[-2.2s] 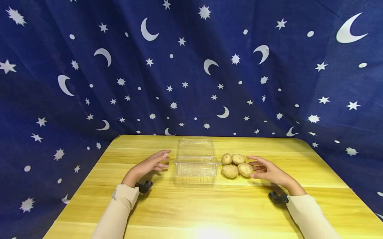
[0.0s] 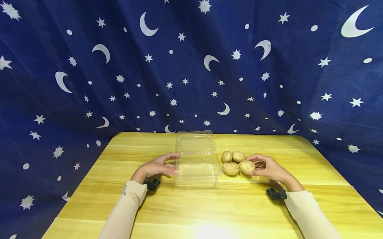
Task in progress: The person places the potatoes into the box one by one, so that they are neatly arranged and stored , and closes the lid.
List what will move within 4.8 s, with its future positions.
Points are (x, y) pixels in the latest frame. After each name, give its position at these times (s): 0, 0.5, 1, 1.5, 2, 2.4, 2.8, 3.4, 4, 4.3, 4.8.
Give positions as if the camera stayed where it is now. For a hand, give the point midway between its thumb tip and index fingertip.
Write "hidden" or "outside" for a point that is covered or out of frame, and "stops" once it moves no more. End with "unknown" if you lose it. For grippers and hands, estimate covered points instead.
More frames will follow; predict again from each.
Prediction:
yellow potato: (247, 167) (245, 167) (239, 167) (231, 167) (226, 165) (222, 164) (216, 163) (211, 164) (205, 163) (201, 163) (196, 166)
right hand: (254, 168) (252, 168) (245, 169) (238, 168) (232, 166) (228, 165) (223, 165) (218, 165) (211, 163) (208, 164) (201, 167)

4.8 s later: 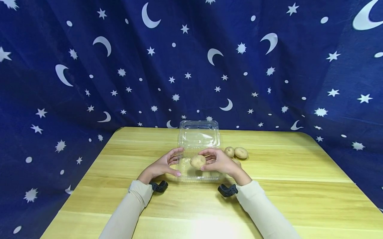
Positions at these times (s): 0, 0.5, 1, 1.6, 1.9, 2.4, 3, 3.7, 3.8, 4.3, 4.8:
yellow potato: (198, 162) (193, 165) (190, 169) stops
right hand: (204, 163) (198, 166) (195, 170) (194, 172) (195, 172) (195, 169) (200, 164) (210, 162) (213, 162) (225, 158) (233, 157)

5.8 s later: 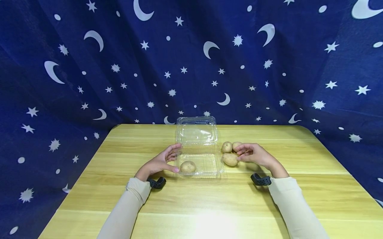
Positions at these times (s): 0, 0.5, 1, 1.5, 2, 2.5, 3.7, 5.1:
yellow potato: (230, 159) (230, 159) (231, 160) (231, 160) (233, 159) (232, 156) (219, 154) (202, 156)
right hand: (242, 157) (241, 160) (238, 161) (238, 161) (240, 160) (241, 157) (228, 155) (210, 157)

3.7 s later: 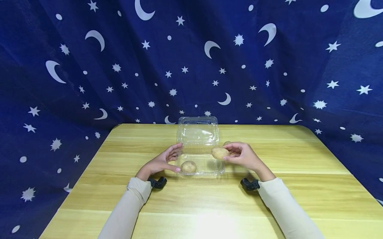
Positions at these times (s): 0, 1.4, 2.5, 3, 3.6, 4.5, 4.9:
yellow potato: (220, 153) (204, 156) (194, 152) (191, 153) (190, 155) stops
right hand: (229, 155) (211, 157) (200, 153) (197, 154) (197, 156) (196, 156) (198, 154)

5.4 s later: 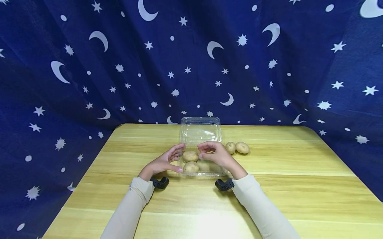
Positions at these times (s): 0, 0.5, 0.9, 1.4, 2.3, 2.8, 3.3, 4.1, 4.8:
right hand: (203, 153) (206, 153) (208, 154) (213, 155) (226, 148) (232, 144) (240, 141) (249, 138) (249, 145)

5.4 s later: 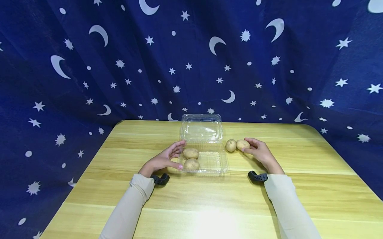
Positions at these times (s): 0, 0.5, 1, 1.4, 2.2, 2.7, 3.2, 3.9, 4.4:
yellow potato: (244, 145) (245, 145) (246, 142) (243, 140) (234, 141) (228, 145) (221, 148) (216, 153) (212, 157)
right hand: (249, 145) (250, 144) (251, 141) (249, 139) (239, 141) (233, 145) (226, 150) (220, 154) (216, 159)

